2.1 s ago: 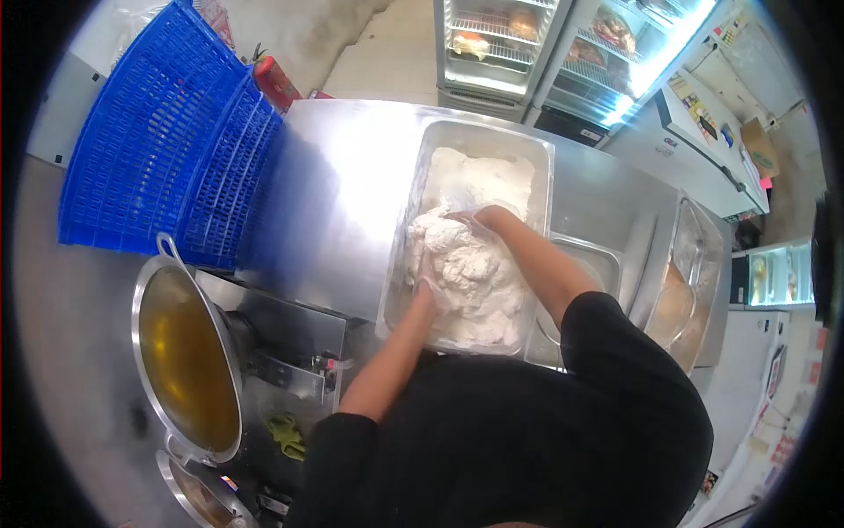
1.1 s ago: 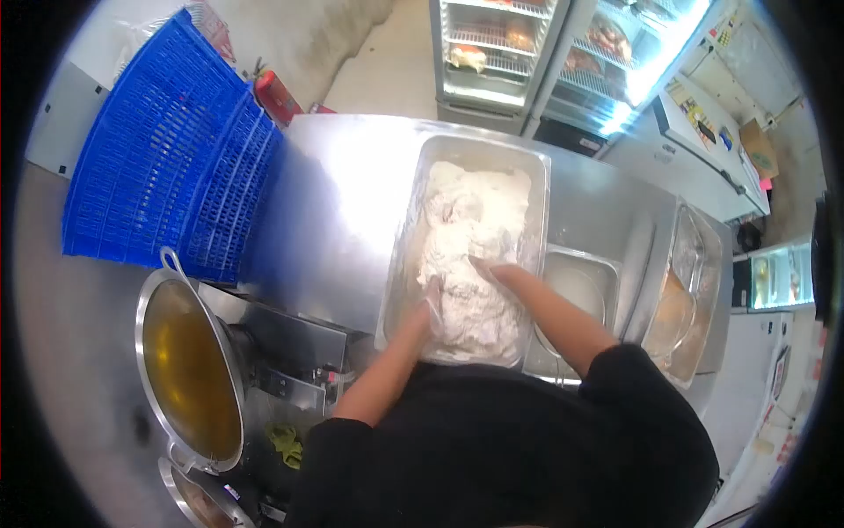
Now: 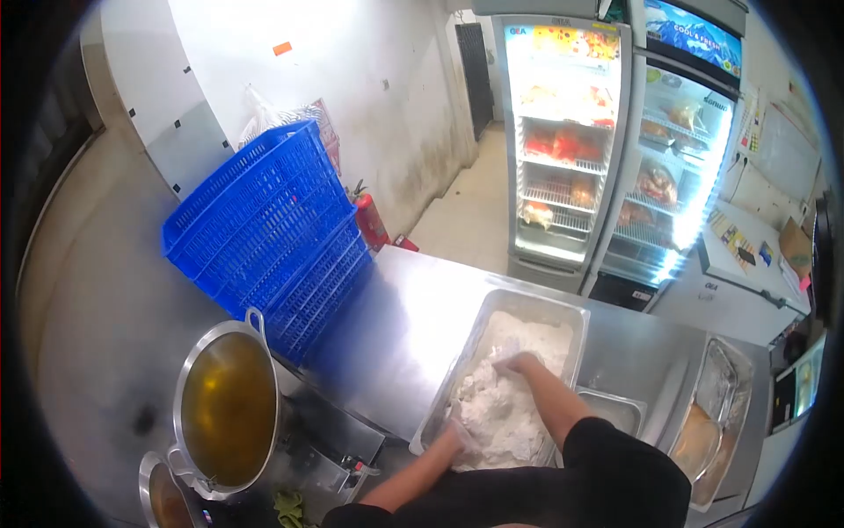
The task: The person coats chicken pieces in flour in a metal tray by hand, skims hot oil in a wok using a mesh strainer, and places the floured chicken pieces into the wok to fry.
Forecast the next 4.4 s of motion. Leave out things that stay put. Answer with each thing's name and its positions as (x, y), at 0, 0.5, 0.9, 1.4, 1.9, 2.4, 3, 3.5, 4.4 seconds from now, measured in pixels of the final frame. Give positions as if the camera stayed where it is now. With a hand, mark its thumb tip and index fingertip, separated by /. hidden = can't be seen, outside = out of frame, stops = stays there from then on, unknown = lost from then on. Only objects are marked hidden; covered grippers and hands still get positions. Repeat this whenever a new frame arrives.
left hand: (464, 397)/(491, 400) (480, 401)/(483, 408) (467, 422)/(447, 410) (452, 407)/(464, 417) (486, 423)/(484, 405) (486, 400)/(476, 388) (506, 408)/(492, 383) (489, 416)/(487, 391) (493, 414)/(499, 395)
right hand: (497, 370)/(507, 367) (522, 394)/(515, 390) (520, 367)/(535, 370) (479, 328)/(480, 326) (476, 396)/(480, 394) (524, 412)/(532, 404) (535, 360)/(543, 358) (488, 378)/(505, 356) (560, 394)/(567, 380)

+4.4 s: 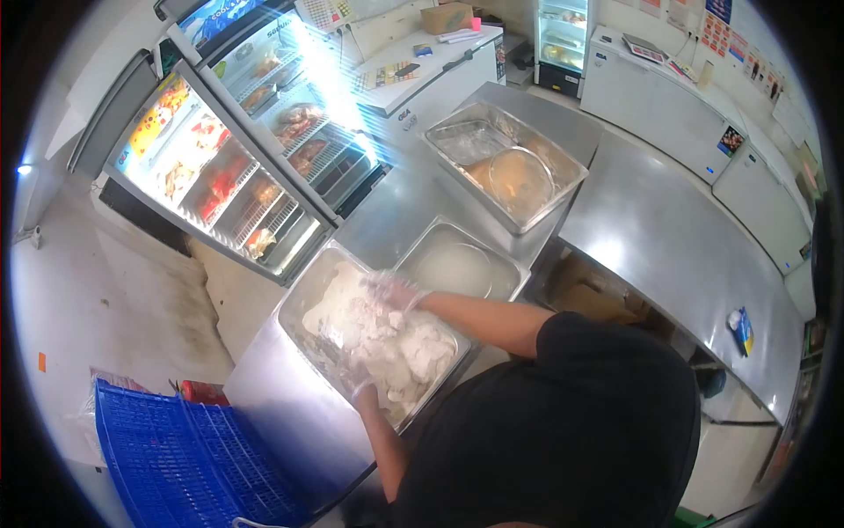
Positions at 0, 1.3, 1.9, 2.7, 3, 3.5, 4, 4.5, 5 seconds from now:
small shallow metal tray: (472, 139) (426, 136) (329, 293) (323, 298) stops
floured chicken piece: hidden hidden hidden hidden hidden hidden (340, 364) (342, 349) (302, 316)
floured chicken piece: hidden hidden hidden hidden hidden (375, 320) (375, 318) (360, 310) (323, 282)
left hand: (360, 359)/(345, 347) (374, 356)/(361, 350) (376, 386)/(364, 377) (372, 387)/(369, 381) (369, 386)/(366, 379) (372, 384)/(367, 380) (345, 362)/(341, 367) (336, 353)/(335, 359) (392, 349)/(376, 338)
right hand: (370, 293)/(362, 283) (436, 174)/(438, 178) (331, 336)/(336, 339) (353, 331)/(351, 324) (386, 341)/(370, 341) (375, 330)/(369, 321) (367, 318)/(359, 308) (356, 306)/(348, 298) (388, 323)/(387, 324)

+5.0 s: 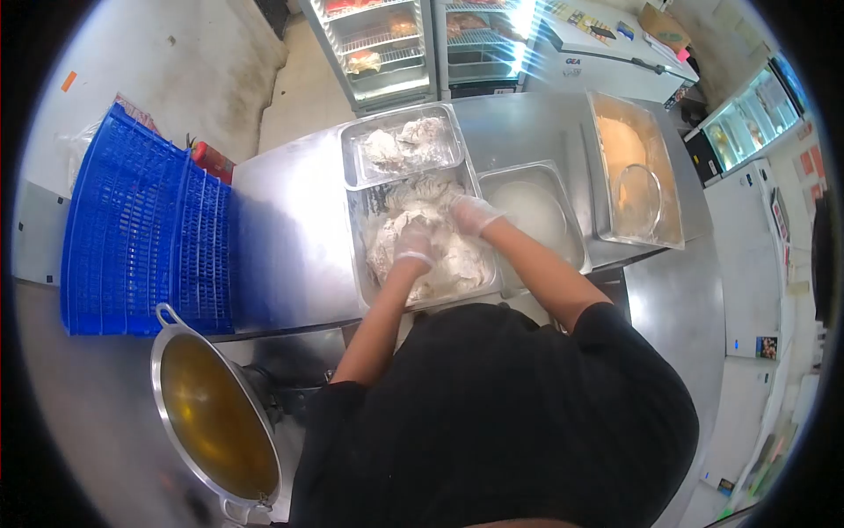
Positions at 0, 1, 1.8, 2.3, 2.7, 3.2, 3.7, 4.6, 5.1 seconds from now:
floured chicken piece: hidden (409, 216) (386, 159) (386, 159) (386, 159) (386, 159) hidden hidden hidden
floured chicken piece: hidden (438, 212) (424, 154) (424, 154) (424, 154) (424, 154) hidden hidden hidden
floured chicken piece: hidden hidden hidden (397, 249) (399, 240) (406, 227) (369, 139) (368, 129) (368, 129)
floured chicken piece: hidden hidden hidden (452, 246) (452, 228) (431, 228) (419, 134) (417, 128) (417, 128)
left hand: (437, 240)/(431, 219) (424, 217)/(416, 216) (398, 189)/(390, 186) (424, 271)/(405, 254) (410, 251)/(393, 246) (419, 234)/(398, 222) (368, 157)/(361, 155) (391, 240)/(390, 237) (407, 248)/(397, 237)
right hand: (453, 214)/(449, 214) (439, 217)/(442, 217) (445, 209)/(437, 200) (461, 261)/(456, 252) (456, 232)/(464, 220) (422, 234)/(427, 225) (417, 155)/(426, 140) (432, 208)/(434, 207) (444, 212)/(445, 210)

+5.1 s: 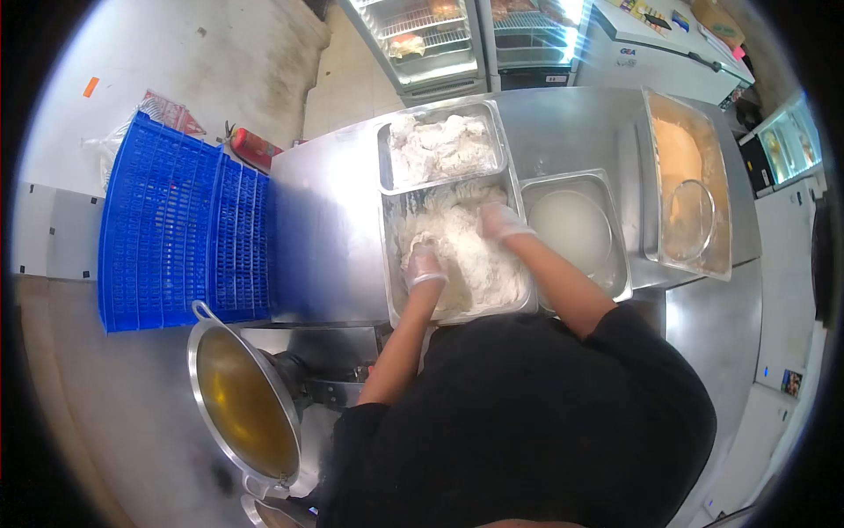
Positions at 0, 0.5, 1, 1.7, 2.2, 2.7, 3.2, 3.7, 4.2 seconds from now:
floured chicken piece: (423, 246) (425, 242) (434, 233) (397, 169) (396, 171) (396, 171) hidden hidden hidden
floured chicken piece: hidden (482, 227) (465, 221) (476, 148) (470, 153) (470, 153) hidden hidden hidden
floured chicken piece: hidden hidden hidden hidden hidden (417, 244) (433, 236) (403, 180) (412, 171)
floured chicken piece: hidden hidden hidden hidden (461, 212) (459, 215) (460, 227) (458, 170) (466, 156)
left hand: (441, 259)/(432, 246) (439, 253)/(430, 244) (444, 237)/(426, 225) (407, 188)/(396, 174) (423, 246)/(421, 243) (426, 251)/(419, 238) (442, 241)/(426, 226) (403, 191)/(387, 179) (415, 199)/(403, 185)
right hand: (483, 223)/(484, 220) (483, 234)/(489, 222) (463, 227)/(462, 220) (475, 157)/(478, 146) (466, 218)/(467, 214) (462, 222)/(467, 207) (469, 231)/(466, 225) (457, 166)/(457, 154) (487, 158)/(494, 151)

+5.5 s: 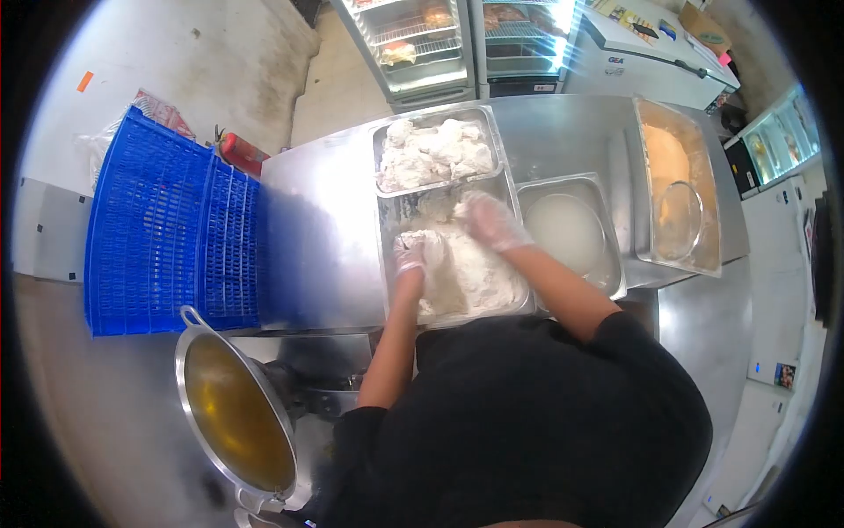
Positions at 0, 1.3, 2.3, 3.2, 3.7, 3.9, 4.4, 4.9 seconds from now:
floured chicken piece: (417, 244) (421, 144) (421, 144) (421, 144) (421, 144) hidden hidden hidden
floured chicken piece: (467, 211) (457, 135) (457, 135) (457, 135) (457, 135) (457, 135) hidden hidden
floured chicken piece: hidden hidden (431, 210) (447, 226) (400, 183) (384, 137) (397, 140) hidden
floured chicken piece: hidden hidden (477, 215) (463, 219) (483, 171) (482, 114) (469, 119) (473, 123)
left hand: (425, 243)/(418, 237) (470, 258)/(466, 238) (423, 221)/(423, 222) (449, 228)/(440, 222) (403, 194)/(391, 176) (387, 141)/(376, 123) (469, 236)/(468, 225) (475, 265)/(467, 244)
right hand: (463, 219)/(465, 213) (472, 198)/(477, 198) (473, 223)/(476, 211) (461, 222)/(465, 215) (482, 165)/(481, 159) (478, 114)/(479, 109) (474, 125)/(471, 117) (498, 259)/(497, 255)

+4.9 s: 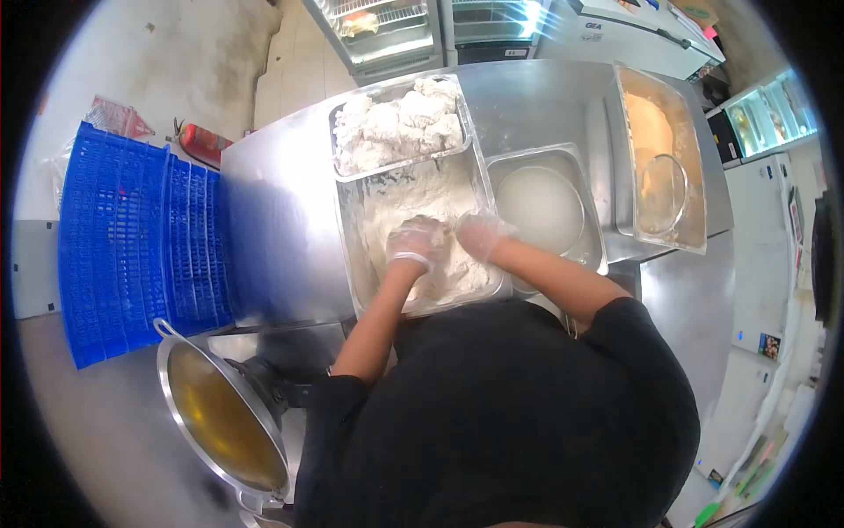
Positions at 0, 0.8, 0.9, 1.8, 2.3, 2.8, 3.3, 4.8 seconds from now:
floured chicken piece: hidden (385, 231) (387, 232) (372, 207) (353, 153) (360, 157) hidden hidden
floured chicken piece: hidden (446, 236) (446, 235) (417, 154) (400, 94) stops
left hand: (444, 248)/(434, 226) (417, 247)/(400, 237) (415, 245)/(401, 239) (377, 211)/(375, 203) (379, 145)/(362, 137) (422, 221)/(409, 203) (420, 259)/(421, 235) (424, 237)/(413, 226)
right hand: (469, 240)/(468, 236) (443, 250)/(443, 230) (442, 247)/(438, 228) (412, 158)/(408, 140) (397, 96)/(405, 85) (444, 220)/(443, 213) (448, 275)/(447, 253) (434, 238)/(431, 230)

